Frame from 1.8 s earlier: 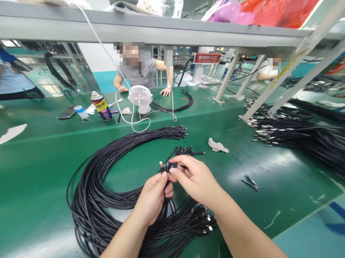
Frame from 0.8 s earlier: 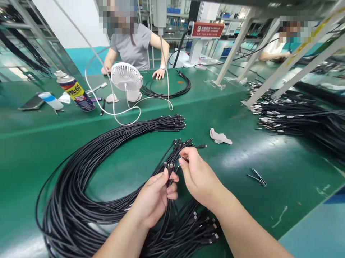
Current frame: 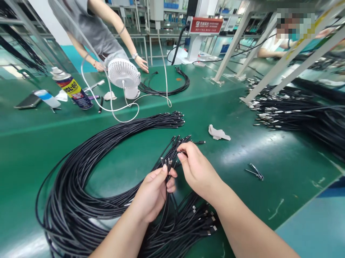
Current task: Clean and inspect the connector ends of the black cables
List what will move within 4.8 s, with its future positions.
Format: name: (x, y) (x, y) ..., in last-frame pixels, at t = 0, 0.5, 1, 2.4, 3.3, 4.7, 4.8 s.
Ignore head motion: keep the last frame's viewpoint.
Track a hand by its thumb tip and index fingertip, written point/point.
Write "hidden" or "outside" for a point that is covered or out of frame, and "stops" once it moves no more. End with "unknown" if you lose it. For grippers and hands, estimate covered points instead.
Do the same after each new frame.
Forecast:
black pen-like tool: (184, 153) (200, 165) (201, 167) (204, 166) (184, 164) (187, 163) (187, 163)
right hand: (181, 153)/(177, 153) (177, 165)/(172, 167) (176, 165)/(173, 168) (183, 166)/(171, 161) (176, 162)/(171, 167) (180, 162)/(174, 164) (180, 161)/(174, 164)

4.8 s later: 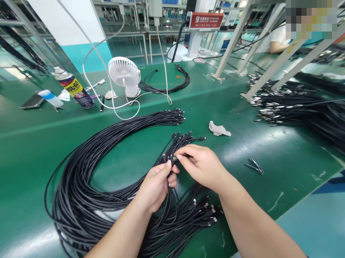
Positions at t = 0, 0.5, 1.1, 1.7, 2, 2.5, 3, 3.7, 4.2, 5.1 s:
bunch of black cables: (170, 167) (170, 167) (161, 164) (161, 164) (161, 164) (161, 164) (161, 164) (162, 163) (165, 165) (166, 164)
black pen-like tool: (188, 158) hidden hidden (199, 161) (199, 161) (200, 161) (202, 162) (203, 160) (186, 159) (189, 157)
left hand: (175, 160)/(178, 171) (175, 160)/(177, 170) (169, 160)/(170, 161) (176, 164)/(175, 168) (175, 164)/(174, 167) (176, 166)/(174, 167) (176, 166)/(173, 167) (174, 163)/(172, 167) (180, 168)/(177, 167) (178, 167)/(174, 165)
right hand: (180, 156)/(175, 159) (181, 150)/(179, 155) (178, 158)/(172, 159) (180, 160)/(172, 161) (180, 161)/(173, 161) (180, 161)/(173, 161) (180, 161)/(172, 159) (183, 159)/(171, 153) (175, 157)/(174, 164) (181, 155)/(176, 158)

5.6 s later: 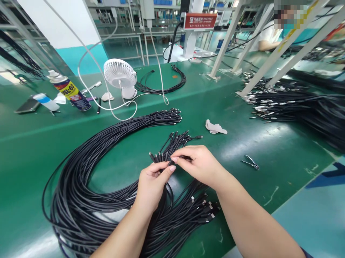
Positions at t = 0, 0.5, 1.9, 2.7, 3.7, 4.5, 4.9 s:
black pen-like tool: (185, 158) (185, 160) (187, 158) (191, 156) hidden (266, 176) (249, 163)
right hand: (175, 158)/(170, 162) (178, 159)/(175, 163) (174, 158)/(173, 163) (183, 162)/(182, 164) (169, 151)/(171, 153) (192, 144)/(194, 140) (200, 137)/(201, 133)

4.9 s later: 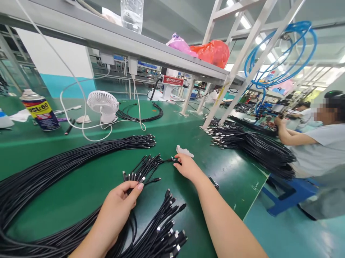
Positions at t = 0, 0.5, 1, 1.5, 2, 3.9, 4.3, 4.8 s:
bunch of black cables: (133, 183) (135, 184) (134, 184) (135, 183) (134, 183) (140, 186) stops
small grey cloth: (184, 151) (181, 151) (182, 150) (176, 163) (170, 163) (159, 175) (153, 191) (170, 163)
black pen-like tool: (196, 172) (185, 173) stops
left hand: (144, 181)/(142, 189) (147, 186)/(145, 190) (149, 186)/(145, 190) (148, 185)/(145, 190) (147, 186)/(145, 191) (151, 186)/(154, 192) (152, 190)/(155, 202) (150, 189)/(154, 193)
right hand: (172, 161)/(173, 157) (178, 154)/(178, 153) (175, 149)/(171, 152) (172, 153)/(168, 157) (166, 155)/(163, 161) (162, 163)/(166, 174) (146, 185)/(154, 188) (173, 152)/(170, 160)

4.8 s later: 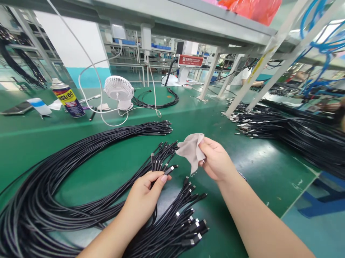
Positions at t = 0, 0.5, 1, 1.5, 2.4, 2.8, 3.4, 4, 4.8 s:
small grey cloth: (192, 150) (187, 160) (182, 156) (177, 160) (174, 168) (174, 165) (174, 178) (171, 188) (172, 183)
left hand: (168, 175)/(172, 179) (169, 175)/(172, 180) (169, 175)/(172, 179) (168, 172)/(170, 178) (168, 171)/(166, 190) (170, 172)/(169, 185) (170, 172)/(169, 191) (171, 174)/(166, 196) (171, 172)/(164, 192)
right hand: (194, 138)/(190, 147) (202, 140)/(187, 153) (187, 141)/(183, 151) (175, 164)/(169, 168) (168, 176)/(170, 179) (168, 173)/(168, 175) (177, 181)/(168, 179) (167, 179)/(167, 180) (165, 179)/(170, 175)

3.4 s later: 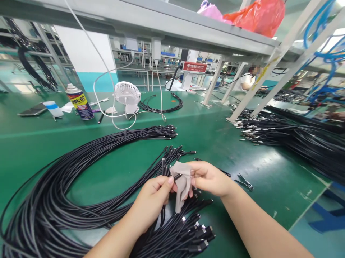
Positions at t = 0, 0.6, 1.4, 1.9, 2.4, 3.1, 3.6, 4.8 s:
bunch of black cables: (167, 174) (167, 176) (167, 176) (167, 176) (167, 176) (166, 175) (166, 174) (160, 172)
small grey cloth: (182, 182) (178, 191) (179, 187) (180, 183) (180, 186) (187, 171) (193, 161) (174, 181)
left hand: (177, 176)/(176, 195) (179, 178)/(173, 199) (178, 176)/(171, 195) (177, 178)/(171, 198) (177, 178)/(170, 198) (177, 177)/(175, 193) (172, 184)/(172, 192) (171, 172)/(168, 180)
right hand: (185, 185)/(176, 182) (174, 182)/(174, 184) (173, 183)/(177, 179) (174, 180)/(178, 164) (175, 179)/(174, 178) (186, 164)/(185, 166) (189, 158)/(190, 154) (176, 178)/(174, 177)

